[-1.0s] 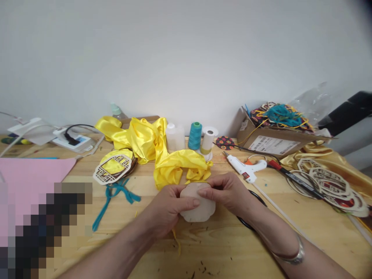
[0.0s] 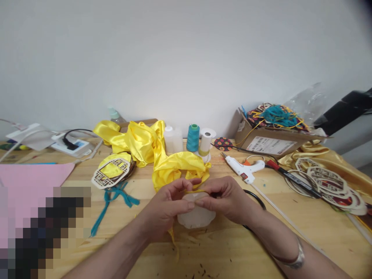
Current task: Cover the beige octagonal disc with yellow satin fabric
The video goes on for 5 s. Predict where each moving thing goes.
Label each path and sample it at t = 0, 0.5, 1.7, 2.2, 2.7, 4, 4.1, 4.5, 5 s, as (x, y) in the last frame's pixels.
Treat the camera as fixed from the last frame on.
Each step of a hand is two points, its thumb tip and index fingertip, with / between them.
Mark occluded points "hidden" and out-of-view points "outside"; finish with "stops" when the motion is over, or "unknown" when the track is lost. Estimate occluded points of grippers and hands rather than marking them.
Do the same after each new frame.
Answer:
beige octagonal disc with yellow satin backing: (196, 211) (195, 210) (196, 198) (200, 204) (199, 204) (198, 201) stops
left hand: (198, 205)/(191, 194) (200, 207)/(197, 196) (200, 197)/(207, 185) (198, 198)/(207, 193) (201, 201)/(208, 195) (198, 198)/(205, 194) (198, 199)/(205, 194) (197, 197)/(205, 191) (194, 192)/(203, 188)
right hand: (196, 201)/(200, 211) (195, 202)/(198, 212) (199, 190)/(204, 200) (200, 191)/(202, 195) stops

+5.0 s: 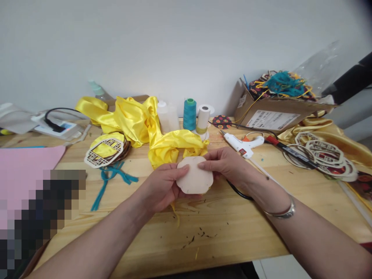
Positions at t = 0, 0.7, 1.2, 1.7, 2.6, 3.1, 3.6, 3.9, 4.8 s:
beige octagonal disc with yellow satin backing: (195, 175) (192, 171) (193, 172) (194, 171) (192, 174) (191, 189) (194, 177) (193, 170) (191, 165)
left hand: (191, 168)/(201, 164) (194, 170)/(200, 161) (194, 171)/(200, 163) (191, 168)/(199, 163) (189, 163)/(194, 156) (174, 151)/(208, 172) (194, 170)/(204, 167) (196, 171)/(202, 164) (192, 164)/(197, 157)
right hand: (198, 166)/(202, 170) (198, 166)/(199, 170) (200, 170)/(198, 170) (201, 169)/(199, 169) (202, 172)/(194, 170) (204, 189)/(195, 188) (202, 176)/(197, 176) (201, 170)/(193, 166) (199, 165)/(195, 164)

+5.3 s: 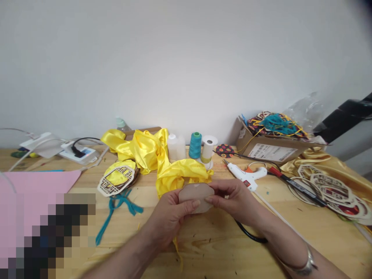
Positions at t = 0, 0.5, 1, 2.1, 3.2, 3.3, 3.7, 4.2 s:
left hand: (202, 201)/(206, 189) (200, 198)/(203, 192) (200, 199)/(201, 192) (199, 197)/(199, 189) (197, 196)/(197, 184) (196, 196)/(197, 183) (199, 200)/(200, 188) (202, 204)/(204, 193)
right hand: (206, 200)/(200, 199) (207, 198)/(202, 200) (206, 199)/(202, 201) (206, 199)/(201, 199) (206, 201)/(200, 198) (207, 201)/(201, 197) (208, 210)/(201, 189) (208, 205)/(208, 202)

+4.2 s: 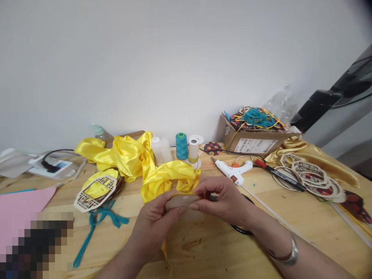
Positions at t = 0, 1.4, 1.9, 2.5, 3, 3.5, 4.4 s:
beige octagonal disc with yellow satin backing: (183, 207) (186, 244) (186, 212) (187, 212) (188, 214) (187, 213) (189, 222)
left hand: (187, 208)/(189, 196) (158, 182)/(195, 200) (159, 182)/(192, 201) (179, 195)/(188, 199) (178, 193)/(190, 197) (187, 205)/(191, 196) (189, 213)/(197, 207)
right hand: (191, 208)/(193, 205) (194, 220)/(190, 217) (192, 199)/(190, 202) (191, 199)/(190, 202) (192, 200)/(191, 206) (191, 200)/(193, 206) unknown

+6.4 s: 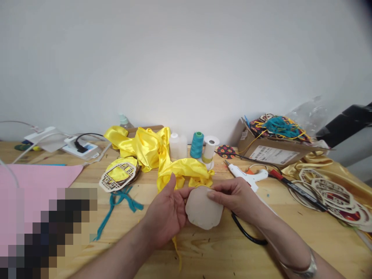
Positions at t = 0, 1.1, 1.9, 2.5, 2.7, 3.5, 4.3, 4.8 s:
beige octagonal disc with yellow satin backing: (204, 208) (200, 200) (196, 198) (201, 203) (202, 204) (198, 199) (188, 191) (192, 192)
black scissors: (240, 226) (240, 226) (240, 226) (240, 226) (240, 226) (240, 226) (251, 211) (248, 215)
left hand: (183, 175)/(209, 190) (201, 204)/(200, 183) (194, 204)/(194, 181) (199, 208)/(197, 185) (201, 207)/(198, 186) (196, 202)/(193, 181) (187, 195)/(186, 174) (190, 197)/(190, 175)
right hand: (207, 194)/(205, 200) (217, 181)/(214, 188) (250, 218)/(237, 202) (215, 202)/(209, 201) (217, 203)/(214, 203) (259, 221)/(238, 209) (260, 227)/(243, 204) (262, 225)/(239, 214)

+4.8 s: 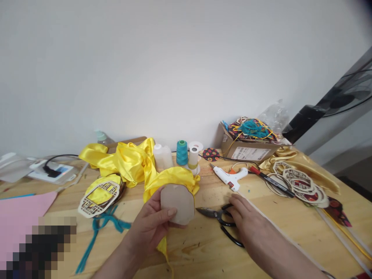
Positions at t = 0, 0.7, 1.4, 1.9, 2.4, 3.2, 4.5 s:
beige octagonal disc with yellow satin backing: (177, 205) (186, 212) (190, 219) stops
black scissors: (224, 221) (245, 220) (231, 217) (229, 217) (229, 218) (228, 217) (223, 213)
left hand: (175, 210)/(175, 188) (184, 217)/(183, 196) (187, 224)/(189, 203) stops
right hand: (243, 221)/(225, 214) (237, 233)/(239, 224) (230, 252)/(234, 222) (226, 250)/(236, 226) (226, 248)/(241, 228) (224, 240)/(241, 232) (203, 222)/(199, 192)

